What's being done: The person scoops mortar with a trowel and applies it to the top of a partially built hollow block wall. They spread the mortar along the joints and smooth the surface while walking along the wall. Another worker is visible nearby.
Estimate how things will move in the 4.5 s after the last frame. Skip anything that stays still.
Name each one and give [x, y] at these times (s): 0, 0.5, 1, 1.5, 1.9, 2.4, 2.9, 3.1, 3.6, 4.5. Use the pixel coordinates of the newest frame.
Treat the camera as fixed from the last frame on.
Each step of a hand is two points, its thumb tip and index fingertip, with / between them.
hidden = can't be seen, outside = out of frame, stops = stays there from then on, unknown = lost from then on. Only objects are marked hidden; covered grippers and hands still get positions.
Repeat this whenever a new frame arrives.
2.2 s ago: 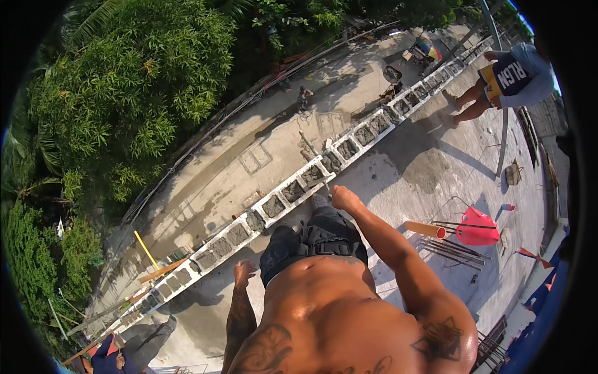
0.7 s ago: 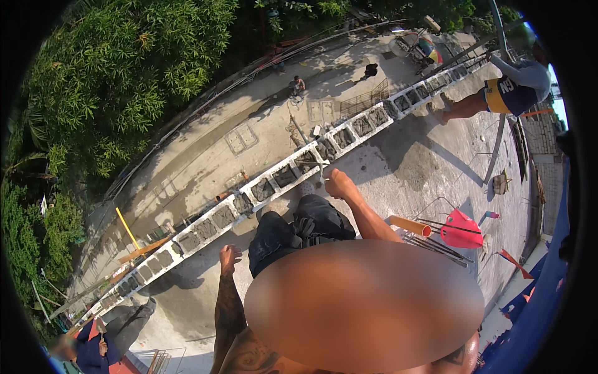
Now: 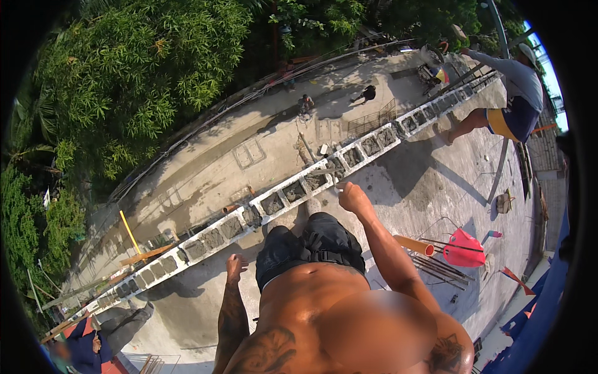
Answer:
metal trowel with white handle: [329, 173] [326, 179] [325, 182] stops
right hand: [336, 190]/[336, 191] [338, 199]/[334, 196] [337, 194]/[336, 197] [343, 202]/[337, 195] stops

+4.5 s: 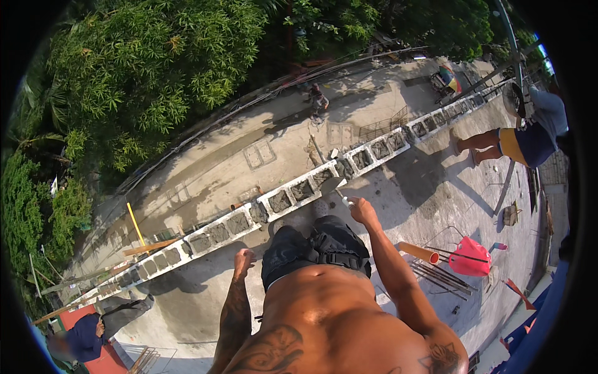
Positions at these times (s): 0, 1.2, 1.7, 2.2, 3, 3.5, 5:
metal trowel with white handle: [333, 187] [338, 181] [330, 184] [326, 180] [340, 185] [334, 182] [349, 180]
left hand: [251, 251]/[252, 250] [252, 257]/[254, 258] [252, 255]/[253, 257] [253, 257]/[255, 259] [255, 261]/[256, 262] [256, 253]/[255, 254] [215, 263]/[227, 258]
right hand: [351, 205]/[348, 198] [359, 200]/[356, 193] [351, 199]/[349, 193] [345, 195]/[344, 189] [351, 195]/[349, 191] [344, 194]/[342, 193] [371, 203]/[368, 195]

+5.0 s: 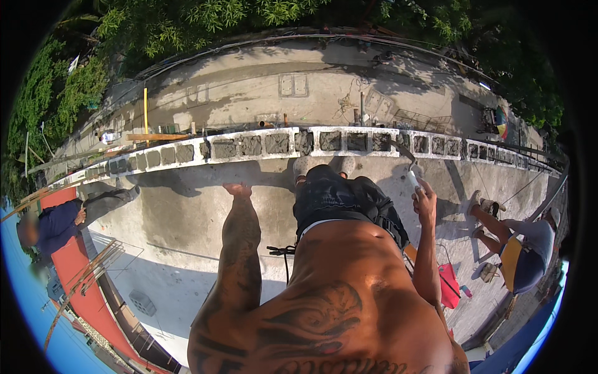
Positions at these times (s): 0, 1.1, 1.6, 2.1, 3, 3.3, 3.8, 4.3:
metal trowel with white handle: [407, 157] [408, 154] [389, 154] [420, 157] [425, 158] [454, 117] [399, 142] [380, 147]
left hand: [228, 175]/[241, 174] [157, 212]/[165, 214] [290, 168]/[290, 170] [258, 194]/[258, 195] [140, 203]/[136, 210] [137, 202]/[139, 200] [268, 188]/[270, 189] [245, 191]/[248, 192]
right hand: [416, 189]/[415, 180] [417, 184]/[417, 176] [396, 178]/[397, 171] [423, 178]/[424, 173] [433, 168]/[430, 162] [458, 172]/[462, 158] [393, 172]/[396, 173] [389, 171]/[394, 163]

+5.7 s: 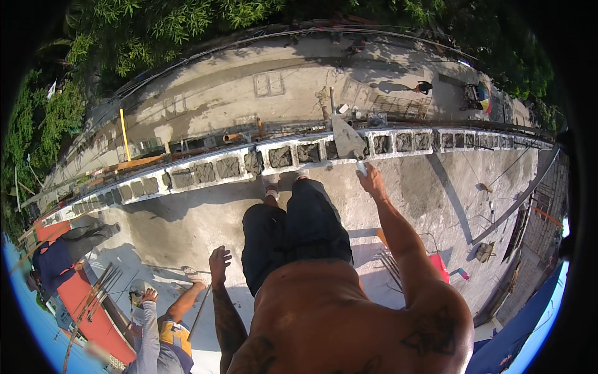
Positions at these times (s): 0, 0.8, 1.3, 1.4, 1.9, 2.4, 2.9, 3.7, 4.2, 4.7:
metal trowel with white handle: [350, 144] [327, 148] [325, 148] [327, 150] [316, 52] [342, 140] [263, 143] [165, 212] [128, 230] [160, 207]
left hand: [222, 249]/[225, 247] [234, 249]/[236, 247] [240, 251]/[243, 249] [241, 252]/[244, 249] [227, 245]/[228, 242] [249, 254]/[252, 253] [241, 264]/[245, 264] [204, 278]/[209, 275] [154, 292]/[159, 291] [162, 262]/[164, 262]
right hand: [357, 170]/[363, 165] [346, 176]/[346, 161] [338, 178]/[340, 166] [337, 178]/[336, 173] [323, 88]/[324, 93] [342, 169]/[348, 164] [283, 172]/[287, 161] [173, 214]/[180, 216] [134, 236]/[140, 236] [163, 215]/[169, 213]

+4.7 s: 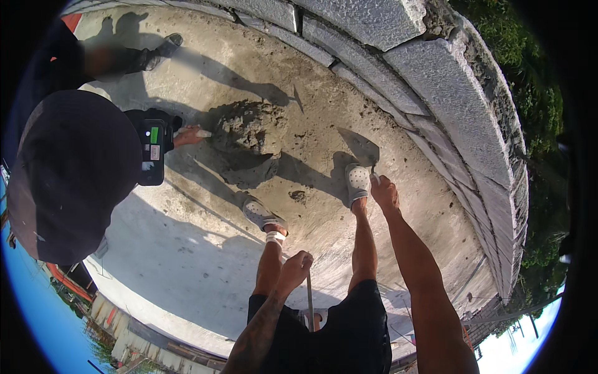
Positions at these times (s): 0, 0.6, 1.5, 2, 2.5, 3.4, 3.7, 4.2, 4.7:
metal trowel with white handle: [363, 152] [269, 145] [273, 144] [247, 157] [233, 35] hidden outside hidden outside
left hand: [310, 259]/[310, 258] [339, 255]/[339, 249] [326, 243]/[328, 235] [295, 247]/[298, 241] [202, 277]/[205, 272] [171, 304]/[176, 299] [110, 222]/[116, 219] [83, 192]/[90, 193] [75, 175]/[84, 174]
right hand: [372, 177]/[379, 181] [282, 149]/[290, 155] [288, 150]/[296, 156] [265, 162]/[273, 172] [292, 59]/[321, 99] outside outside unknown

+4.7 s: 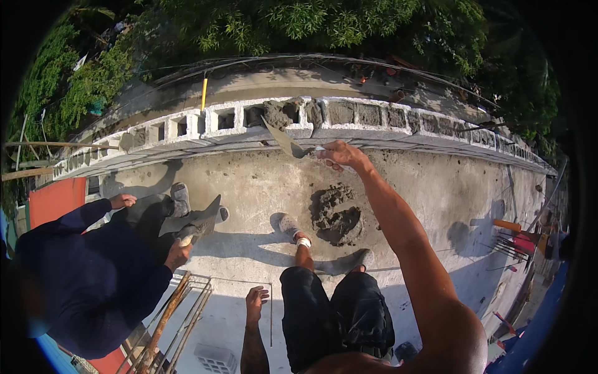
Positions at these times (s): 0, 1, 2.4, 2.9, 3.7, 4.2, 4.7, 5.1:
metal trowel with white handle: [292, 146] [391, 246] [354, 223] [376, 223] [342, 232] [279, 131] [297, 90] [287, 99]
left hand: [259, 291]/[263, 288] [344, 285]/[346, 280] [352, 294]/[354, 289] [357, 294]/[359, 289] [351, 283]/[355, 277] [291, 282]/[292, 277] [265, 309]/[267, 307] [238, 296]/[239, 291]
right hand: [317, 155]/[319, 160] [390, 267]/[391, 266] [363, 236]/[364, 232] [383, 237]/[385, 238] [356, 241]/[357, 240] [312, 138]/[320, 125] [331, 105]/[334, 93] [316, 108]/[318, 108]

